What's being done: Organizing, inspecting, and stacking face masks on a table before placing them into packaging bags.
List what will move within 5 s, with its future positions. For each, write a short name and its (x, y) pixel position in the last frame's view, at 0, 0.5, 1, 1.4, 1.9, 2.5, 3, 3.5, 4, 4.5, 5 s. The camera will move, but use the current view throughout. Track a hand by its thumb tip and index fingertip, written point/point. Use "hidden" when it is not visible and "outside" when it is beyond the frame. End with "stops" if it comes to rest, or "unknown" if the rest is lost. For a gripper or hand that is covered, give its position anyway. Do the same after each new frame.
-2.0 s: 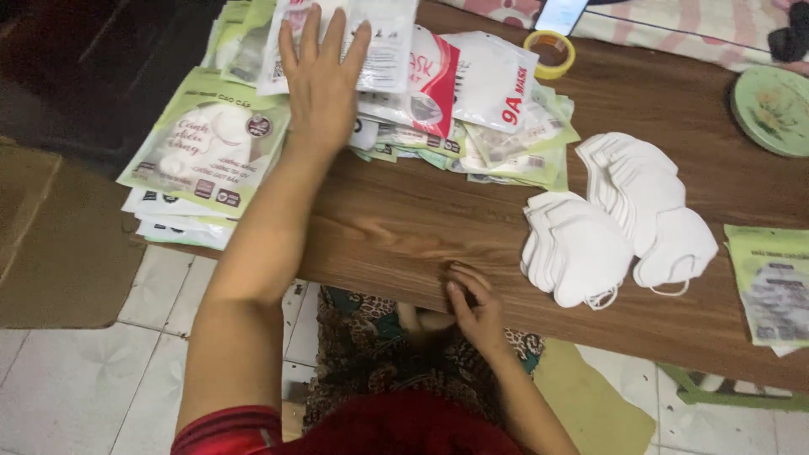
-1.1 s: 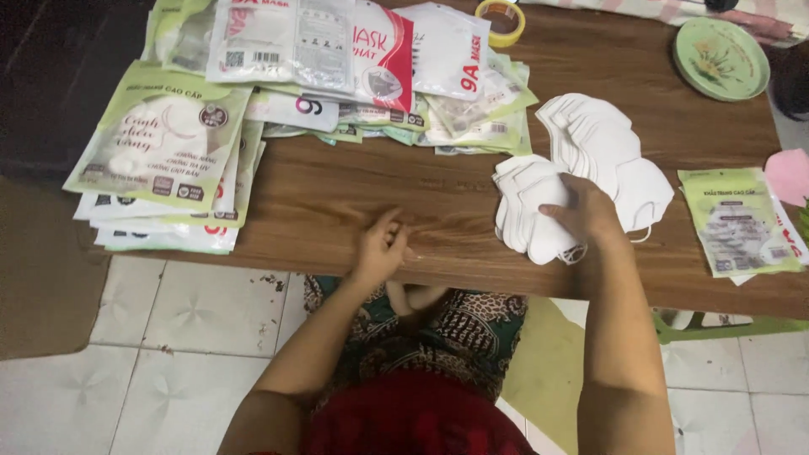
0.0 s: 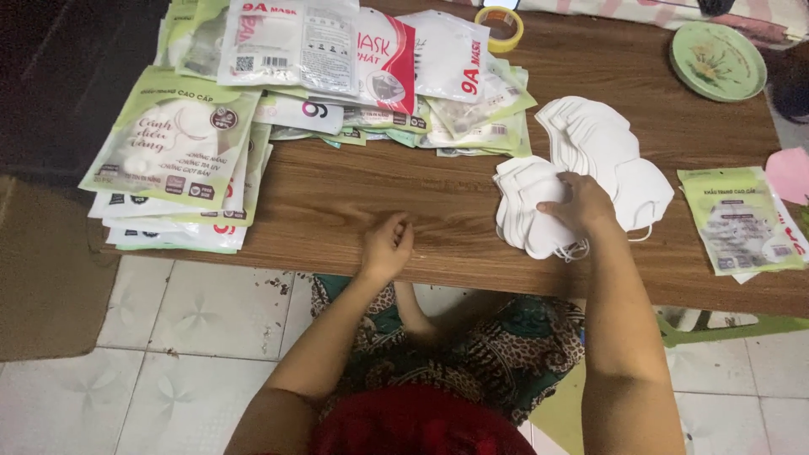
white folded mask: (550, 219) (550, 219) (550, 219) (550, 219) (550, 219) (549, 224) (515, 241) (447, 264) (445, 253) (441, 251) hidden
white folded mask: hidden hidden hidden hidden hidden hidden (560, 171) (560, 171) (550, 208) (545, 199) (454, 233)
left hand: (405, 227)/(406, 217) (408, 227)/(408, 218) (410, 233)/(412, 222) (409, 231)/(411, 220) (410, 232)/(412, 220) (411, 228)/(416, 218) (432, 231)/(435, 218) (437, 238)/(445, 234) (428, 223)/(441, 226) (424, 222)/(434, 225) (424, 227)/(433, 228)
right hand: (543, 209)/(561, 180) (542, 208)/(560, 178) (543, 206)/(562, 179) (542, 208)/(563, 183) (542, 208)/(555, 180) (543, 211)/(559, 184) (540, 224)/(535, 214) (538, 203)/(546, 188) (543, 220)/(558, 194) (561, 207)/(561, 195) (460, 244)/(461, 227)

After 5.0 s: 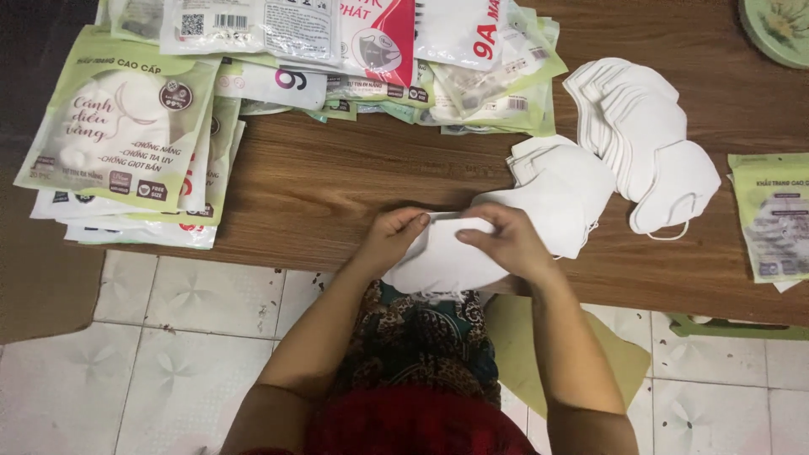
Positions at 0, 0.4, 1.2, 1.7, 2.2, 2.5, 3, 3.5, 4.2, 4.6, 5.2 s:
white folded mask: (449, 258) (440, 251) (450, 265) (446, 256) (450, 248) (448, 249) (435, 248) hidden hidden hidden hidden
white folded mask: (544, 215) (544, 215) (544, 215) (544, 215) (530, 213) (524, 222) (505, 284) (440, 263) (441, 253) stops
right hand: (461, 241)/(463, 220) (451, 228)/(455, 210) (464, 235)/(462, 226) (459, 231)/(461, 219) (539, 211)/(575, 181) (538, 218)/(559, 199) (519, 266)/(535, 223) (453, 242)/(460, 226) (550, 187)/(564, 170) (552, 193)/(587, 146) (551, 193)/(585, 153)

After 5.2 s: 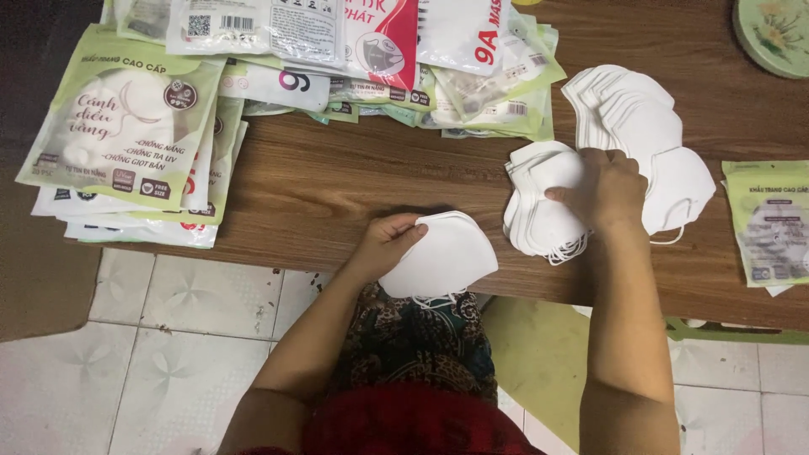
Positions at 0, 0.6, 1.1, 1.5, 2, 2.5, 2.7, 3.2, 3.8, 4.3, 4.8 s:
white folded mask: (557, 205) (578, 206) (440, 263) (436, 260) (446, 257) (447, 254) (443, 255) hidden hidden hidden hidden
white folded mask: hidden hidden (567, 207) (567, 207) (559, 207) (562, 207) (570, 211) (440, 267) (440, 261) (444, 255) (442, 255)
left hand: (421, 229)/(429, 223) (421, 231)/(429, 223) (416, 228)/(430, 230) (427, 235)/(435, 230) (424, 232)/(431, 225) (424, 230)/(432, 225) (424, 232)/(431, 220) (419, 229)/(429, 227) (426, 233)/(433, 226) (421, 228)/(419, 202) (426, 239)/(437, 228)
right hand: (551, 196)/(585, 157) (611, 194)/(617, 185) (463, 240)/(465, 236) (457, 238)/(459, 233) (556, 194)/(581, 149) (568, 182)/(579, 176) (607, 196)/(622, 190) (464, 241)/(469, 236) (477, 227)/(479, 217) (556, 196)/(578, 159) (548, 197)/(584, 165)

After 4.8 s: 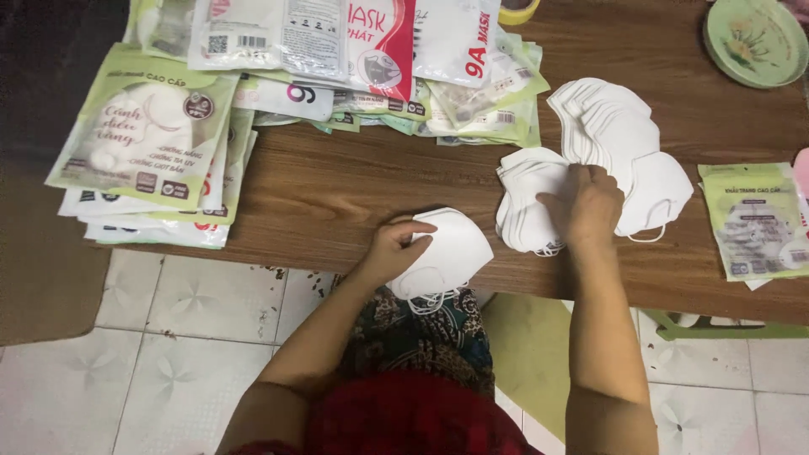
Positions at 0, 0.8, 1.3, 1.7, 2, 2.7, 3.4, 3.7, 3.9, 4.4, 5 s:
stack of white folded masks: (441, 253) (423, 254) (440, 247) (441, 246) (440, 247) (433, 244) (435, 249) (441, 245) (440, 245) (440, 244) (423, 246)
white folded mask: (545, 206) (451, 262) (442, 250) (444, 248) (443, 249) (434, 247) hidden hidden hidden hidden hidden
white folded mask: hidden (547, 190) (547, 190) (543, 201) (538, 203) (518, 240) (436, 252) (442, 247) (440, 248) (441, 246) hidden
white folded mask: hidden hidden hidden hidden hidden hidden (535, 194) (535, 194) (535, 199) (532, 198) (457, 245)
left hand: (427, 240)/(436, 230) (420, 223)/(427, 226) stops
right hand: (541, 201)/(573, 170) (473, 232)/(478, 221) (516, 204)/(517, 195) (542, 195)/(561, 160) (546, 190)/(560, 175) (549, 208)/(549, 204) (461, 227)/(462, 230) (537, 184)/(543, 159) (545, 186)/(557, 154) (547, 187)/(563, 161) (486, 221)/(489, 211)

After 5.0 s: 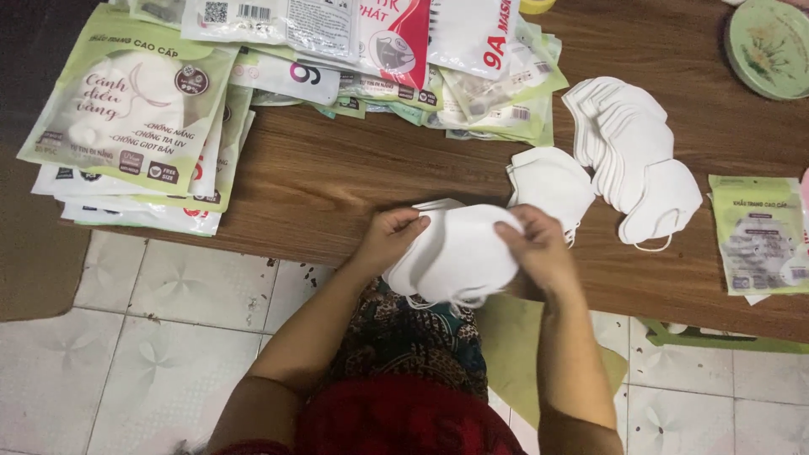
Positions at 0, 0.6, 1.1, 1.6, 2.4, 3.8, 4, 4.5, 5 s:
stack of white folded masks: (427, 249) (442, 252) (445, 250) (445, 251) (442, 253) (446, 248) (428, 249) (443, 249) (446, 250)
white folded mask: (468, 254) (445, 255) (450, 254) (449, 253) hidden hidden hidden hidden hidden
white folded mask: (555, 190) (555, 190) (542, 205) (564, 200) (447, 256) (449, 252) (433, 251) hidden hidden
white folded mask: hidden hidden hidden hidden (556, 194) (569, 216) (496, 261) (448, 254) (449, 254)
right hand: (495, 228)/(499, 218) (493, 224)/(494, 215) (553, 193)/(566, 162) (603, 187)/(609, 173) (471, 230)/(474, 228) (611, 185)/(618, 175) (521, 214)/(525, 206) (472, 223)/(475, 220) (537, 183)/(537, 175)

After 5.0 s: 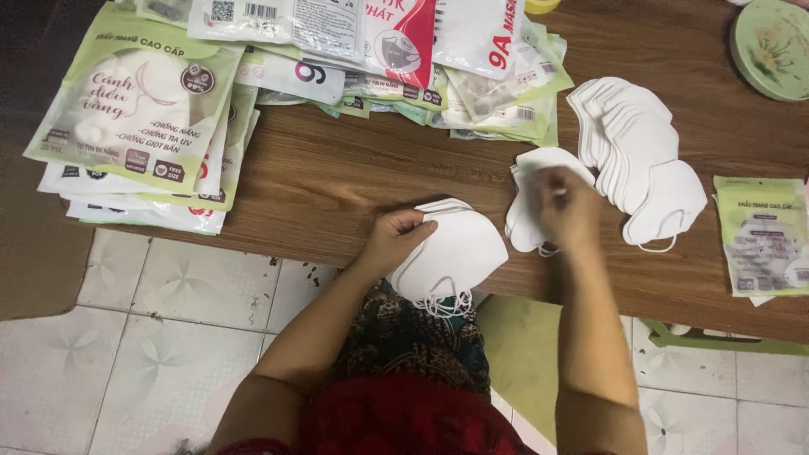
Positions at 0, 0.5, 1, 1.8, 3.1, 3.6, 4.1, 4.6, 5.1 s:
stack of white folded masks: (449, 250) (448, 250) (440, 248) (443, 250) (442, 244) (432, 251) (438, 262) (430, 265) (409, 262)
white folded mask: (536, 202) (541, 211) (535, 246) (450, 255) (457, 256) (443, 267) hidden hidden hidden
white folded mask: hidden hidden hidden (553, 190) (553, 196) (497, 285) (443, 267) (433, 271) (448, 291)
left hand: (435, 225)/(434, 225) (435, 227)/(434, 225) (433, 226)/(434, 220) (439, 227)/(434, 228) (416, 218)/(418, 213) (422, 228)/(429, 221) (424, 242)/(431, 233) (420, 240)/(427, 234) (415, 241)/(425, 236)
right hand: (540, 185)/(540, 176) (552, 191)/(559, 172) (562, 225)/(562, 203) (466, 241)/(474, 238) (601, 169)/(601, 166) (535, 230)/(530, 221) (486, 233)/(482, 232) (471, 244)/(471, 233) (484, 254)/(484, 246)

